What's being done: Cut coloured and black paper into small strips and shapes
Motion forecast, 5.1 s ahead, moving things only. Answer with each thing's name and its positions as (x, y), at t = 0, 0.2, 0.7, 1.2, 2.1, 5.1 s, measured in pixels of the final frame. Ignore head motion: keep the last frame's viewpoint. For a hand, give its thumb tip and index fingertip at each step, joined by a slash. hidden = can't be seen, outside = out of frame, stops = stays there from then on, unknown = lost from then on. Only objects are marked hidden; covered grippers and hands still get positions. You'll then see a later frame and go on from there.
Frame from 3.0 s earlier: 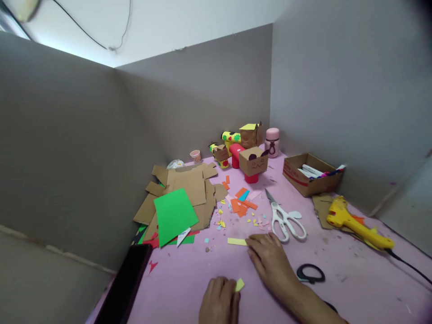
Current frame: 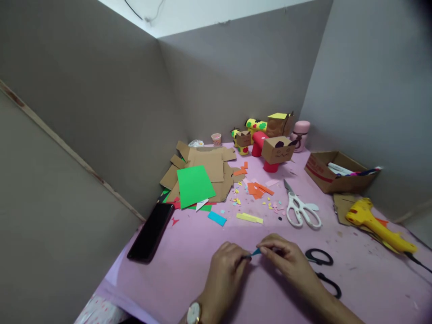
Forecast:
blue paper strip: (256, 253) (257, 278) (257, 281) (258, 280) (257, 280) (247, 209)
blue paper strip: (217, 218) (217, 218) (217, 218) (217, 218) (217, 218) (231, 236)
left hand: (247, 259)/(252, 260) (246, 273)/(253, 275) (246, 285)/(252, 287) (241, 281)/(246, 285) (240, 278)/(244, 281) (229, 237)/(231, 240)
right hand: (261, 248)/(256, 253) (272, 277)/(262, 281) (271, 286)/(264, 292) (271, 282)/(271, 285) (271, 278)/(272, 283) unknown

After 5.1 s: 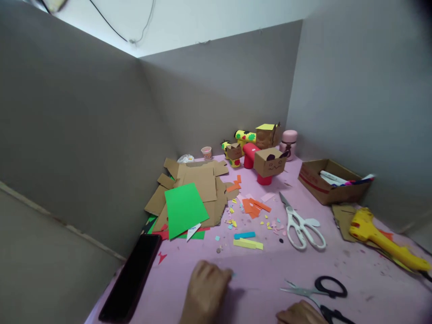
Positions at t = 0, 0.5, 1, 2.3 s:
blue paper strip: (231, 274) outside outside outside
left hand: (228, 279)/(232, 280) outside outside outside

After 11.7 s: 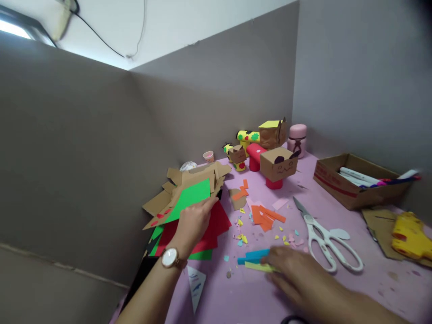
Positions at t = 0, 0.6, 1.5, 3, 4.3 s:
stack of flat cardboard pieces: (192, 187) (187, 194) (191, 201) (180, 194) (189, 196)
bright green paper sheet: (190, 198) (191, 202) (197, 212) (188, 195) (196, 199)
red paper sheets: (203, 232) (203, 232) (215, 235) (193, 199) (182, 238)
left hand: (207, 209)/(216, 200) (212, 217)/(216, 209) (172, 224)/(174, 221) (175, 228)/(175, 227) (195, 240)/(201, 245)
right hand: (271, 277)/(261, 277) (222, 204)/(210, 204) (212, 237)/(211, 217) (196, 200)/(194, 202) (221, 208)/(217, 206)

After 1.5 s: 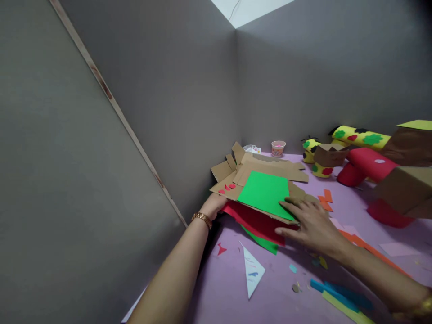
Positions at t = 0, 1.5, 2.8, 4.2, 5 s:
stack of flat cardboard pieces: (262, 179) (257, 168) (262, 174) (266, 155) (268, 155)
bright green paper sheet: (266, 193) (266, 172) (268, 180) (278, 159) (282, 158)
red paper sheets: (255, 221) (256, 179) (252, 211) (260, 199) (256, 195)
left hand: (236, 193)/(235, 191) (236, 197)/(234, 196) (266, 220)/(268, 227) (281, 220)/(285, 222) (292, 203)/(310, 206)
right hand: (279, 226)/(280, 206) (277, 182)/(269, 182) (297, 202)/(291, 198) (299, 173)/(296, 169) (302, 172)/(299, 169)

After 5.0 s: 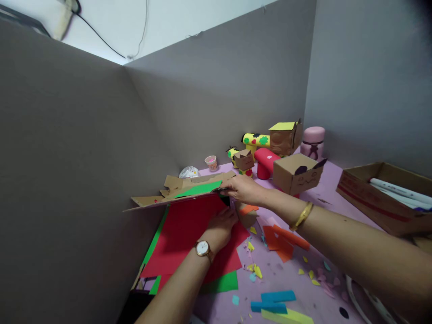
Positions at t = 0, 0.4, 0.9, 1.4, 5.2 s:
stack of flat cardboard pieces: (186, 191) (185, 191) (186, 190) (186, 190) (193, 242)
bright green paper sheet: (200, 189) (200, 190) (201, 188) (200, 189) (200, 242)
red paper sheets: (190, 238) (190, 238) (190, 236) (186, 233) (166, 321)
left hand: (228, 227)/(243, 222) (225, 233)/(240, 220) (222, 234)/(234, 222) (230, 223)/(229, 228) outside

